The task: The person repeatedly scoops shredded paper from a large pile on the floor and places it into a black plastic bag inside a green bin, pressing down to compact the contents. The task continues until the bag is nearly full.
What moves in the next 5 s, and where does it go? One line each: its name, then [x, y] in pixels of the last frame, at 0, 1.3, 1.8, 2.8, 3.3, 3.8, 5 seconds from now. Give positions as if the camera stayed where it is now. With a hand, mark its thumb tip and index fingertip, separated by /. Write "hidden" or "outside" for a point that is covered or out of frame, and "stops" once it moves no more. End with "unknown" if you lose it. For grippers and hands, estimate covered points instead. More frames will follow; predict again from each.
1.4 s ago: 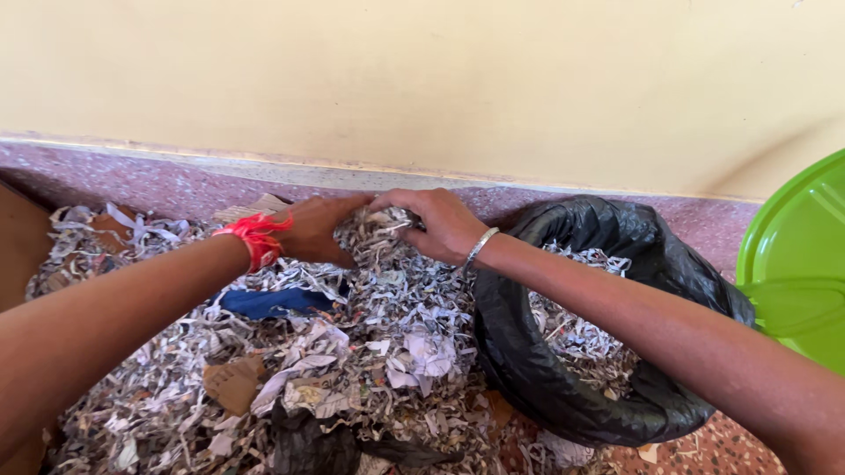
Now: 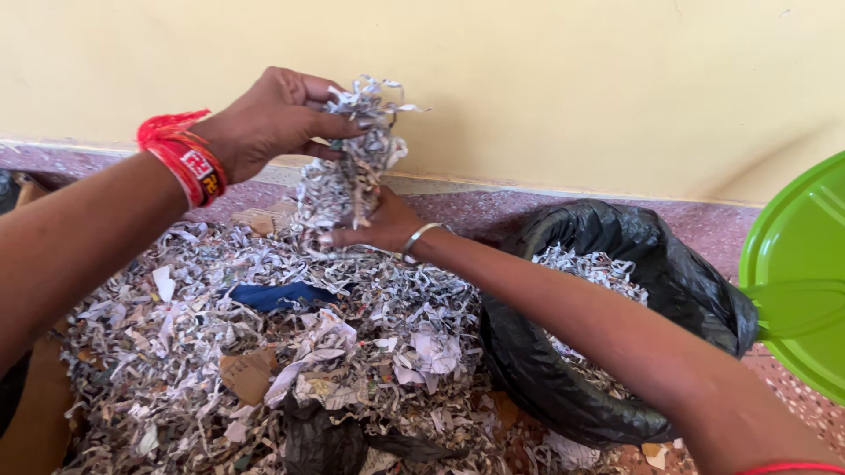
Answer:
handful of shredded paper: [349, 161] [458, 178] [540, 189] [632, 330] [622, 351] [600, 369] [601, 330]
left hand: [355, 130]/[364, 120] [400, 190]/[406, 182] [483, 199]/[486, 193] [600, 304]/[601, 298] [579, 387]/[584, 373] [595, 409]/[601, 394] [578, 352]/[579, 325]
right hand: [329, 243]/[339, 190] [508, 208]/[499, 195] [586, 216]/[587, 210] [715, 378]/[696, 351] [656, 316]/[641, 301] [629, 392]/[624, 372] [636, 394]/[627, 310]

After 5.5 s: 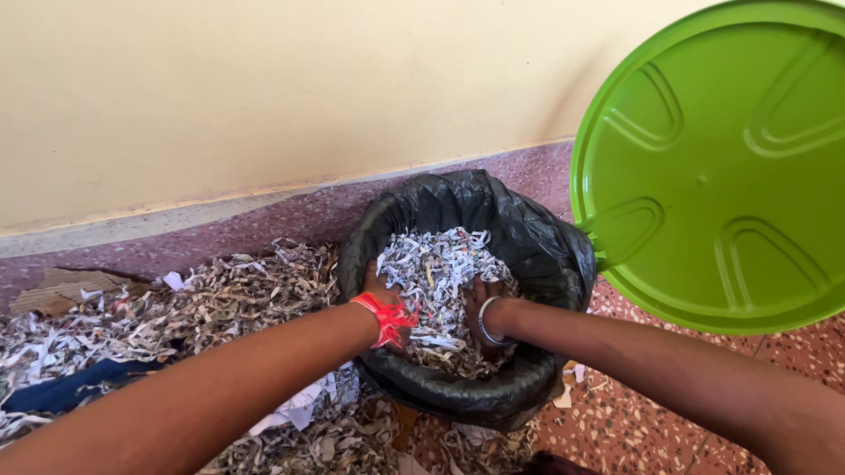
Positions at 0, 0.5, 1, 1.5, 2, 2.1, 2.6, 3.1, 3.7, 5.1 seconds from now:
left hand: [407, 345]/[404, 313] [396, 317]/[388, 227] [384, 352]/[390, 226] [385, 349]/[386, 230] stops
right hand: [490, 336]/[467, 291] [456, 327]/[425, 260] [416, 359]/[386, 310] [414, 345]/[386, 304] [450, 341]/[407, 268] [449, 342]/[414, 271] [453, 348]/[412, 264] [490, 326]/[472, 273] [494, 326]/[461, 269] [440, 332]/[434, 277]

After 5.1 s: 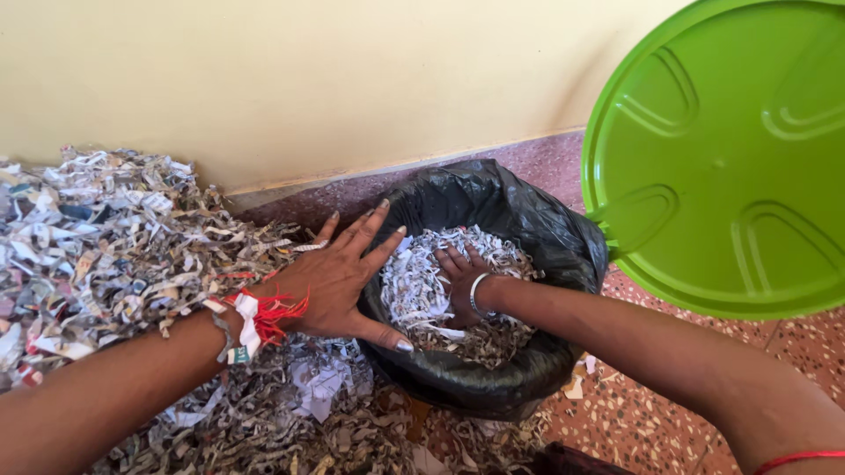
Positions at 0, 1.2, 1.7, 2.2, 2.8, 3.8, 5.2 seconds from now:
large heap of shredded paper: [119, 251] [119, 251] [119, 251] [119, 251] [119, 251] [119, 251] [63, 334]
left hand: [396, 348]/[395, 230] [396, 350]/[393, 230] [396, 352]/[391, 230] [396, 350]/[388, 232] [396, 352]/[391, 233] [395, 349]/[390, 235] [238, 266]/[227, 186]
right hand: [448, 331]/[440, 276] [455, 328]/[452, 248] [438, 322]/[380, 285] [410, 335]/[387, 282] [432, 323]/[410, 252] [504, 320]/[494, 308] [354, 251]/[336, 199]

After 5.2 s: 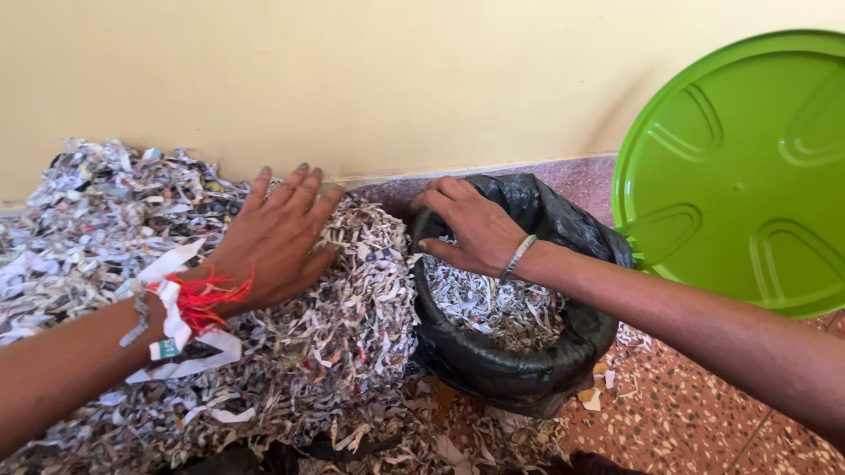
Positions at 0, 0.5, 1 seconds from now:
large heap of shredded paper: [224, 284] [186, 294] [138, 314]
left hand: [334, 251]/[333, 185] [263, 234]/[236, 159] [155, 264]/[124, 211]
right hand: [428, 248]/[419, 203] [325, 240]/[308, 197] [273, 278]/[243, 207]

